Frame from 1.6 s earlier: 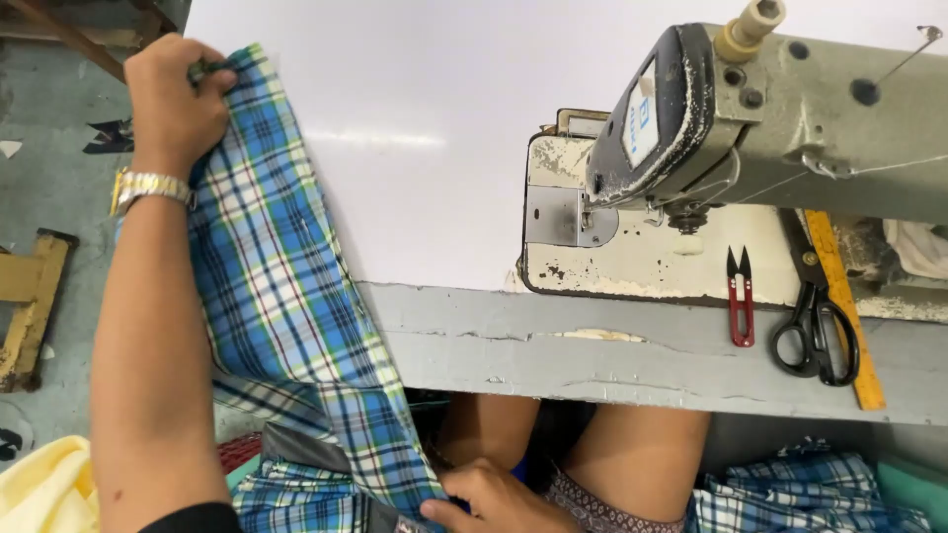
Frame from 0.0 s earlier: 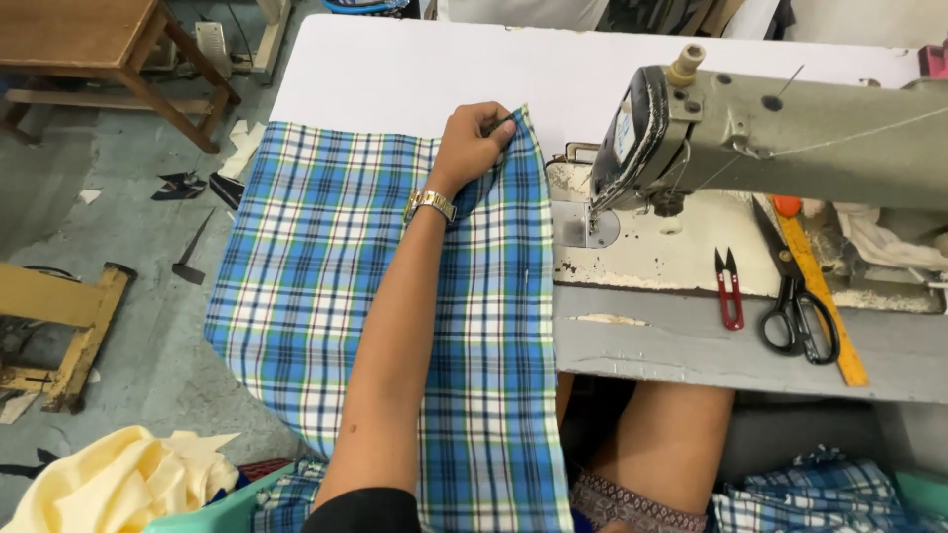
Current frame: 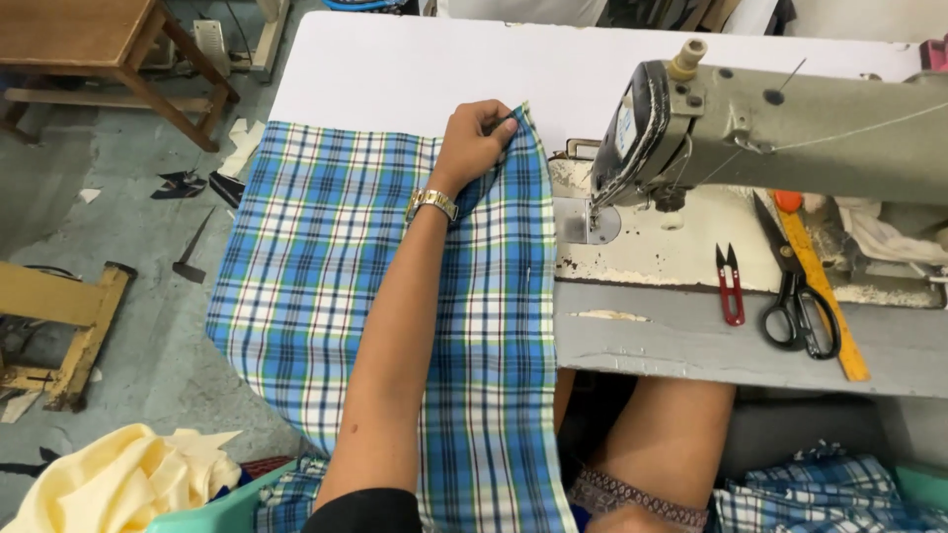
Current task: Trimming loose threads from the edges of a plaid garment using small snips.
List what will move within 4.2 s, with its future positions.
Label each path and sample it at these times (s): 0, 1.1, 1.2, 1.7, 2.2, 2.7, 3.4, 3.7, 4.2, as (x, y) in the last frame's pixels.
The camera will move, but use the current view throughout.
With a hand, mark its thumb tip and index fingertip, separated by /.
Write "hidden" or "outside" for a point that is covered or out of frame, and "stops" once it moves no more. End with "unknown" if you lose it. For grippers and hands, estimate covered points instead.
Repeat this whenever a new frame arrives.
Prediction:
blue plaid garment panel: (407, 303) (383, 314) stops
royal blue fabric piece: hidden (447, 225) (445, 230) (454, 239) (462, 242) (483, 243) (476, 239) (477, 246) (472, 247)
red thread snips: (730, 286) (730, 286) (730, 286) (730, 286) (730, 286) (731, 279) (531, 267) (503, 159) (522, 178)
left hand: (514, 123)/(506, 141) (448, 152)/(429, 133) (448, 148)/(418, 144) (441, 176)/(460, 153) (467, 194)/(467, 189) (497, 205)/(468, 198) (495, 205)/(454, 190) (490, 203)/(456, 191) (500, 198)/(463, 186)
right hand: (582, 530)/outside (481, 197)/(483, 169) (483, 201)/(499, 210) (504, 175)/(512, 170) (516, 174)/(514, 145) (689, 257)/(700, 253) (527, 259)/(518, 254) (485, 161)/(492, 147) (514, 171)/(524, 171)

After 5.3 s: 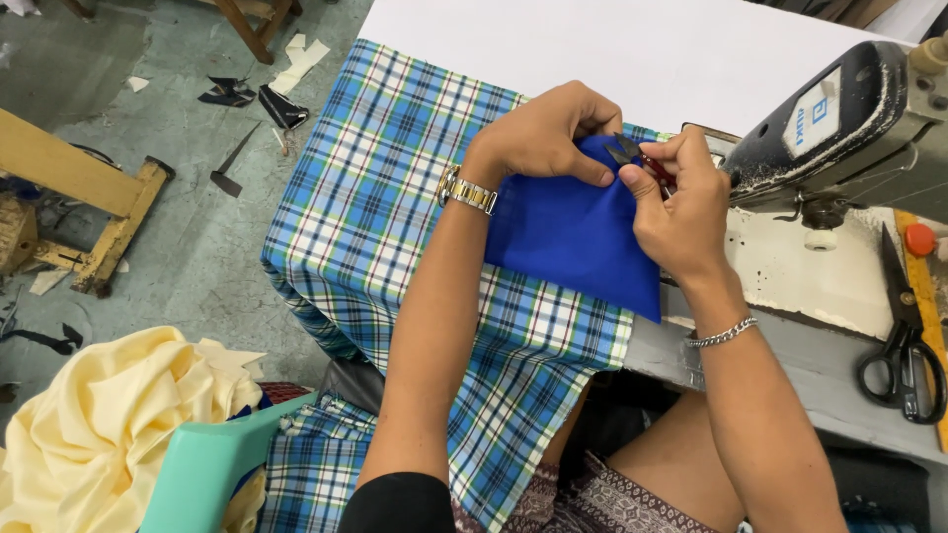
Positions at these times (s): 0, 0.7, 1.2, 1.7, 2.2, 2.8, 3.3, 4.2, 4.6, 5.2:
blue plaid garment panel: (452, 274) (452, 274) (452, 274) (452, 274) (452, 274) (452, 274) (452, 274) (474, 274) (458, 286) (444, 272)
royal blue fabric piece: (572, 230) (575, 223) (578, 220) (574, 221) (573, 222) (571, 225) (573, 226) (565, 241) (573, 274) (567, 300)
red thread snips: (646, 164) (664, 160) (675, 157) (662, 163) (651, 165) (647, 166) (649, 181) (631, 184) (624, 191) (595, 212)
left hand: (616, 180)/(589, 156) (621, 171)/(597, 159) (631, 159)/(601, 157) (628, 159)/(601, 156) (628, 169)/(613, 156) (624, 172)/(612, 164) (624, 156)/(603, 170) (480, 66)/(457, 48) (513, 125)/(448, 91) (469, 129)/(459, 105)
right hand: (627, 162)/(650, 156) (635, 151)/(666, 128) (660, 148)/(671, 142) (630, 157)/(668, 152) (624, 160)/(655, 159) (624, 162)/(650, 167) (614, 170)/(622, 153) (611, 173)/(614, 175) (597, 182)/(608, 194) (576, 224)/(583, 197)

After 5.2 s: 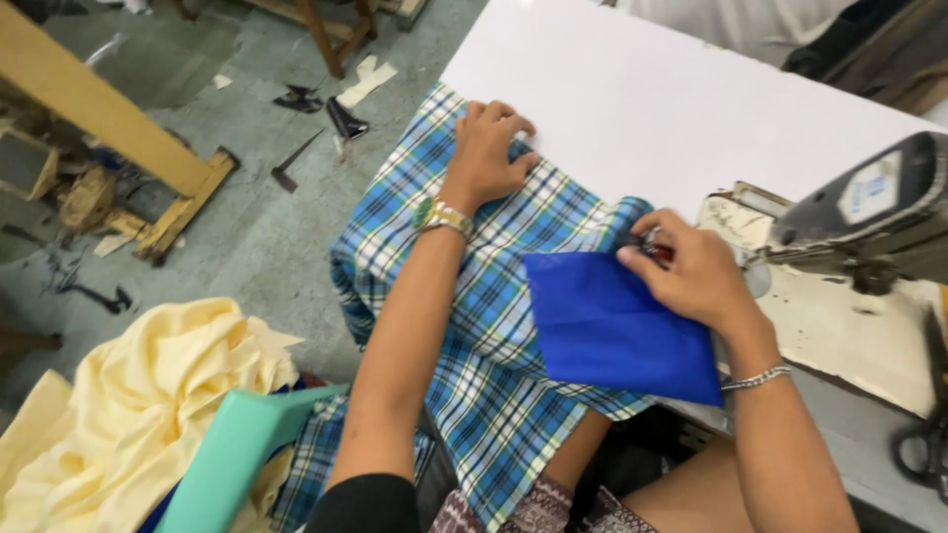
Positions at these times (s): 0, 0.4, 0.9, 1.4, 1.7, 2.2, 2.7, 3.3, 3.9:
royal blue fabric piece: (619, 326) (590, 328) stops
red thread snips: (653, 250) (599, 145) (556, 145) (570, 159) (568, 168) (568, 168) (572, 167) stops
left hand: (536, 161)/(530, 138) (526, 150)/(515, 143) (521, 141)/(517, 139) stops
right hand: (629, 259)/(639, 236) (589, 138)/(588, 152) (543, 140)/(556, 146) (556, 150)/(561, 166) (548, 168)/(558, 171) (550, 166)/(558, 173) (556, 164)/(557, 172) (558, 158)/(559, 174) (559, 150)/(560, 167)

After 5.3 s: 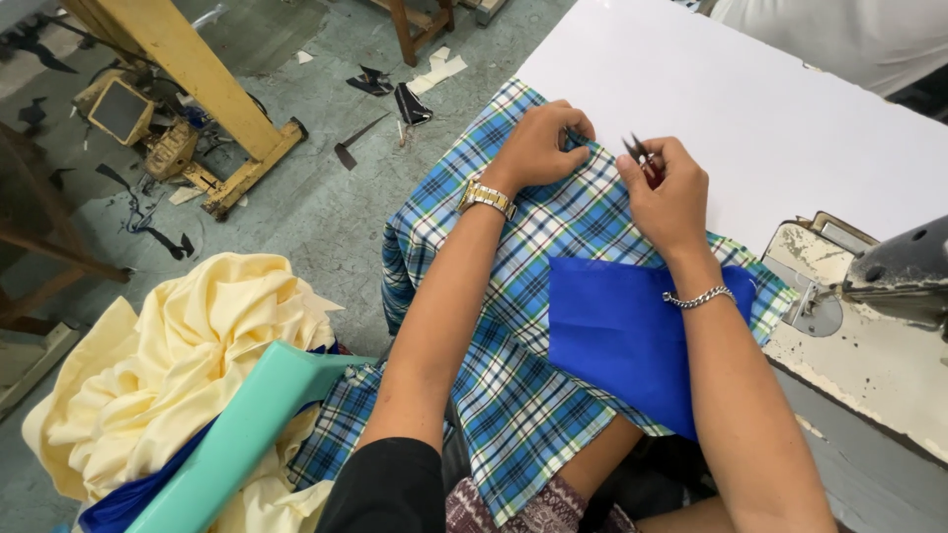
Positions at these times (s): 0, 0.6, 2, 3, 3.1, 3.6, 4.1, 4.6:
blue plaid garment panel: (529, 281) (524, 279) (523, 280) (542, 268) (555, 261) (514, 263) (545, 282) (568, 285)
royal blue fabric piece: (634, 335) (634, 335) (634, 335) (634, 335) (634, 335) (634, 335) (762, 413) outside
red thread snips: (646, 163) (632, 168) (672, 154) (679, 152) (692, 150) (647, 150) (801, 443) (846, 413)
left hand: (585, 151)/(589, 138) (571, 152)/(579, 150) (575, 148)/(583, 140) (613, 208)/(601, 179) (627, 222)/(623, 178) (623, 219)/(622, 183) (706, 237)/(686, 214) (717, 274)/(728, 247)
right hand: (622, 156)/(635, 154) (594, 181)/(619, 180) (649, 139)/(654, 162) (669, 152)/(654, 156) (683, 149)/(659, 154) (614, 168)/(641, 147) (765, 432)/(787, 425) (789, 397)/(828, 379)

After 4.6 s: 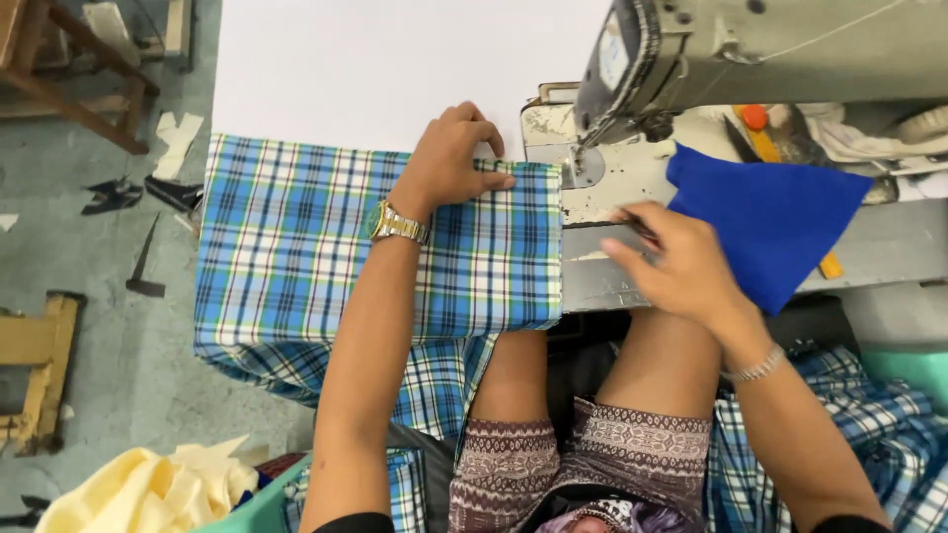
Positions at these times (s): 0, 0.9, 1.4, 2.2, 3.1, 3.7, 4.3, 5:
blue plaid garment panel: (407, 274) (391, 256) (393, 263) (392, 262) (386, 258) (386, 272) (403, 279) (421, 253)
red thread snips: (640, 230) (515, 145) (508, 140) (509, 156) (522, 150) (522, 221) (565, 236) (565, 236)
left hand: (507, 183)/(498, 156) (488, 156)/(467, 170) (486, 166)/(480, 174) (490, 167)/(489, 171) (461, 154)/(459, 162) (475, 170)/(444, 181) (476, 167)/(449, 188) (459, 165)/(448, 177)
right hand: (603, 246)/(617, 213) (493, 160)/(514, 167) (503, 136)/(515, 147) (495, 152)/(512, 160) (518, 129)/(547, 166) (501, 249)/(521, 201) (752, 302)/(743, 311) (766, 277)/(769, 279)

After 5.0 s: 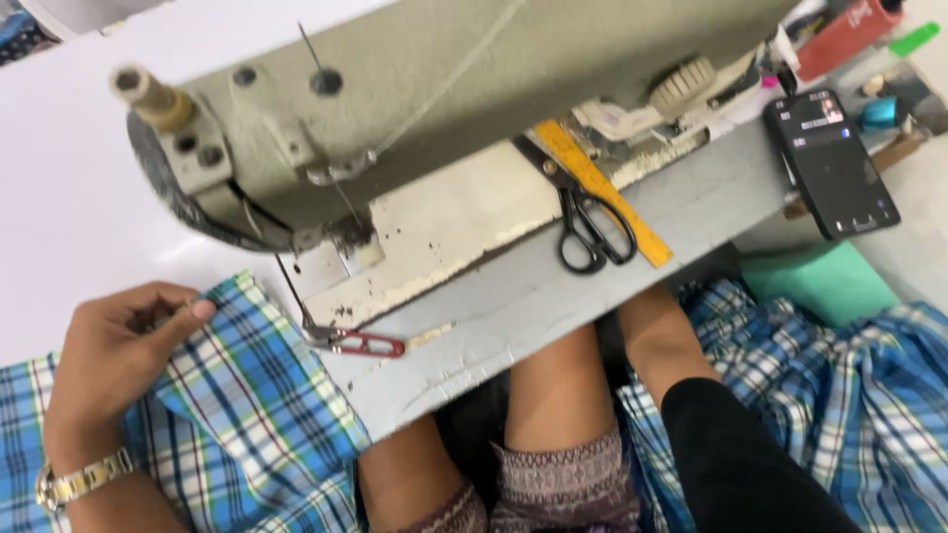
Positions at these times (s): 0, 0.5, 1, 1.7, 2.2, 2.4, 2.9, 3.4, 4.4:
blue plaid garment panel: (200, 437) (177, 444) (178, 462) (203, 457) (166, 477) (175, 472) (139, 501) outside outside
royal blue fabric piece: hidden hidden (622, 339) (464, 210) (443, 234) stops
red thread snips: (355, 343) (355, 343) (355, 343) (355, 343) (355, 343) (369, 355) (473, 333) (443, 390) (475, 336)
left hand: (210, 304)/(205, 321) (219, 303)/(221, 315) (233, 307)/(224, 302) (227, 304)/(224, 299) (199, 318)/(200, 328) (220, 331)/(211, 339) (194, 366)/(203, 349) (55, 388)/(84, 389) (134, 391)/(138, 397)
right hand: (636, 240)/(641, 239) (608, 233)/(615, 231) (629, 341)/(628, 353) (478, 174)/(472, 110) (380, 392)/(375, 343) (382, 373)/(378, 345) (505, 346)/(506, 320) (295, 475)/(298, 378) (480, 320)/(494, 290)

